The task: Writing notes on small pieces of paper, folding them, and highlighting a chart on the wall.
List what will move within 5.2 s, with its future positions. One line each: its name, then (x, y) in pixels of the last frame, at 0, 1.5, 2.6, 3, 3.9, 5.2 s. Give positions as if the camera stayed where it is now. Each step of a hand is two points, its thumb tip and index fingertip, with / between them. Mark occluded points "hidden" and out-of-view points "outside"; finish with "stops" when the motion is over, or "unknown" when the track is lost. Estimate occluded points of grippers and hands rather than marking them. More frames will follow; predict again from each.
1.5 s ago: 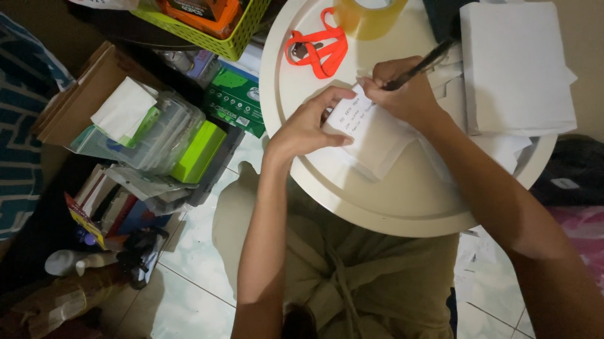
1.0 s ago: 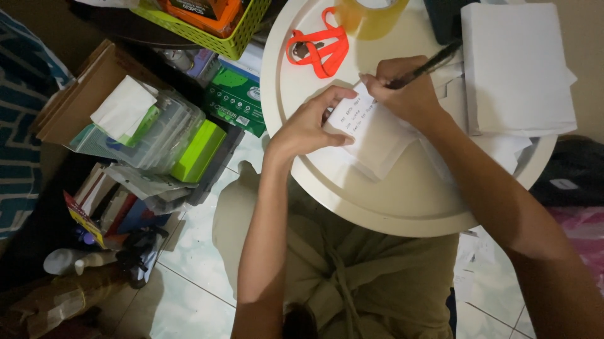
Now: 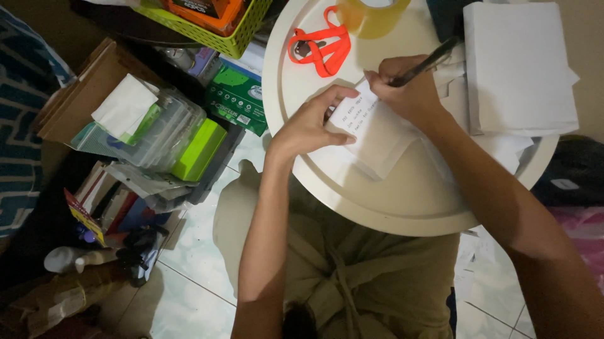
black pen: (424, 64) (431, 34) (388, 4) stops
folded white paper with handwritten note: (374, 130) (368, 123) (367, 108) (361, 103) (352, 95) (368, 87)
left hand: (345, 144)/(355, 99) (346, 111)/(348, 94) (330, 92)/(333, 72) (323, 90)/(325, 68) (306, 81)/(309, 59) (339, 72)/(329, 57)
right hand: (369, 76)/(389, 93) (444, 6)/(453, 4) (444, 74)/(424, 58) (426, 115)/(410, 92) (414, 85)/(415, 45) (393, 60)/(400, 35)

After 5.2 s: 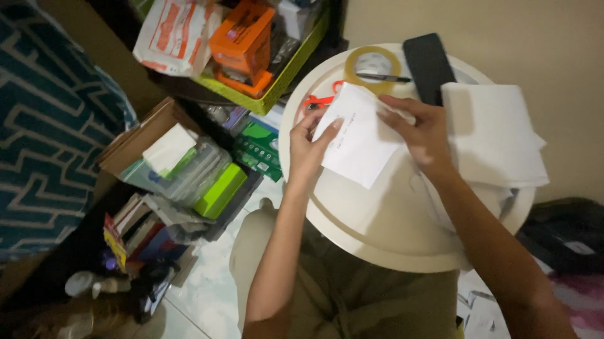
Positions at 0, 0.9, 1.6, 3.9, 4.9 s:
folded white paper with handwritten note: (361, 135) (369, 153) (551, 284) hidden hidden
left hand: (339, 124)/(332, 113) (357, 163)/(339, 135) (394, 181)/(403, 167) unknown
right hand: (379, 115)/(383, 99) (396, 161)/(395, 125) (553, 297)/(567, 299) (478, 255)/(489, 251) outside

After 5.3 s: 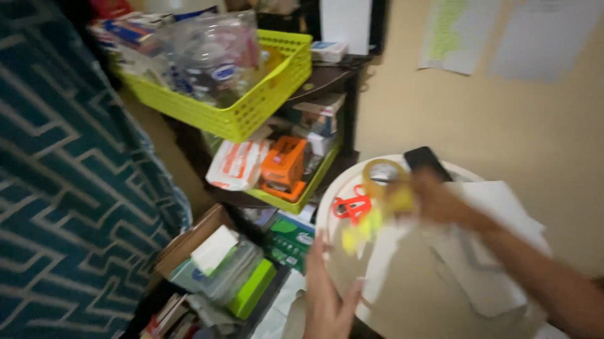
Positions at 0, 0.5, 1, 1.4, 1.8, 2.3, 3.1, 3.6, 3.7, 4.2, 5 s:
yellow highlighter: (370, 226) (491, 302) (549, 163) (471, 89) (457, 75) (449, 77) (454, 77) (467, 81) (458, 82) (449, 81) (460, 83)
yellow highlighter cap: (350, 241) (459, 324) (383, 311) (361, 216) (345, 209) (336, 204) stops
right hand: (399, 211)/(391, 199) (456, 300)/(457, 292) (546, 149)/(547, 147) (458, 85)/(461, 76) (445, 72)/(450, 66) (437, 75)/(444, 67) (442, 72)/(448, 65) (453, 75)/(459, 69) (447, 78)/(452, 70) (437, 78)/(444, 68) (448, 80)/(453, 72)

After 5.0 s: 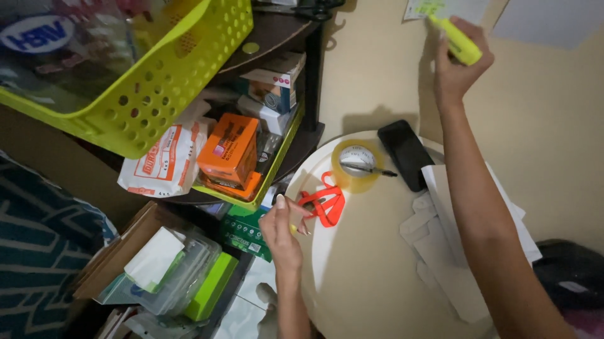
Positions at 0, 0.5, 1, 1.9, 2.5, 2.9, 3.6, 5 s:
yellow highlighter: (457, 40) (439, 37) (457, 41) (426, 105) (376, 212) (349, 226) (359, 102) (229, 26)
yellow highlighter cap: (293, 229) (294, 229) (292, 228) (285, 208) (320, 218) (308, 224) (312, 83) hidden
left hand: (280, 201)/(310, 214) (281, 201)/(311, 215) (280, 201)/(309, 214) (300, 199)/(298, 191) (315, 205)/(330, 205) (311, 209)/(320, 224) (252, 171)/(227, 159) (261, 244)/(231, 218)
right hand: (440, 33)/(449, 21) (422, 32)/(434, 18) (440, 34)/(452, 20) (430, 107)/(427, 96) (374, 220)/(372, 201) (351, 233)/(344, 218) (362, 116)/(368, 100) (240, 47)/(233, 3)

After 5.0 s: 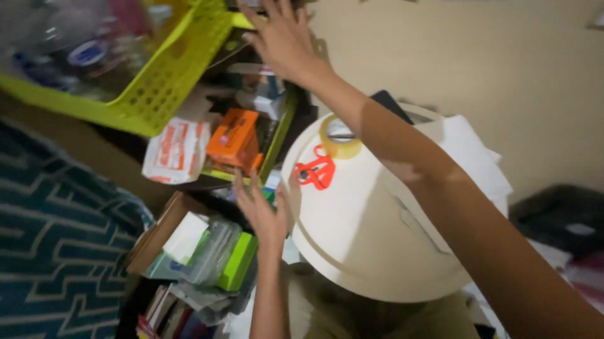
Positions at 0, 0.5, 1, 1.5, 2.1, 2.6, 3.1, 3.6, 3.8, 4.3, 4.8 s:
black smartphone: (390, 105) (390, 105) (390, 105) (390, 105) (398, 117) (425, 94) (436, 102) (414, 102) (413, 100) (392, 107) (391, 117)
left hand: (278, 193)/(253, 170) (299, 275)/(290, 259) (331, 289)/(314, 261) (332, 288)/(314, 264) (327, 287)/(310, 264) stops
right hand: (250, 36)/(243, 3) (438, 189)/(433, 177) (456, 202)/(456, 188) (395, 137)/(404, 125) (389, 132)/(422, 96) (389, 108)/(440, 83) (390, 118)/(449, 90) (395, 120)/(433, 81) (404, 122)/(431, 81) (389, 124)/(402, 92) (388, 132)/(403, 99)

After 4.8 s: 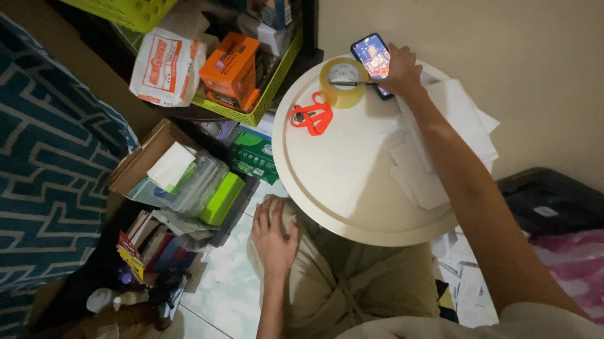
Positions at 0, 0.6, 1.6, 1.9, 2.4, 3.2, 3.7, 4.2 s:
small blank white paper: hidden hidden (405, 159) (404, 163) (365, 163) (351, 167) stops
left hand: (294, 220)/(280, 200) (295, 221)/(281, 202) (413, 177)/(393, 147) (406, 171)/(394, 147) (354, 139)/(350, 133) (232, 74)/(229, 68) (239, 69)/(219, 56) (232, 68)/(220, 72)
right hand: (371, 80)/(391, 46) (384, 93)/(383, 59) (441, 182)/(465, 149) (443, 181)/(463, 151) (434, 161)/(437, 143) (360, 146)/(356, 131) stops

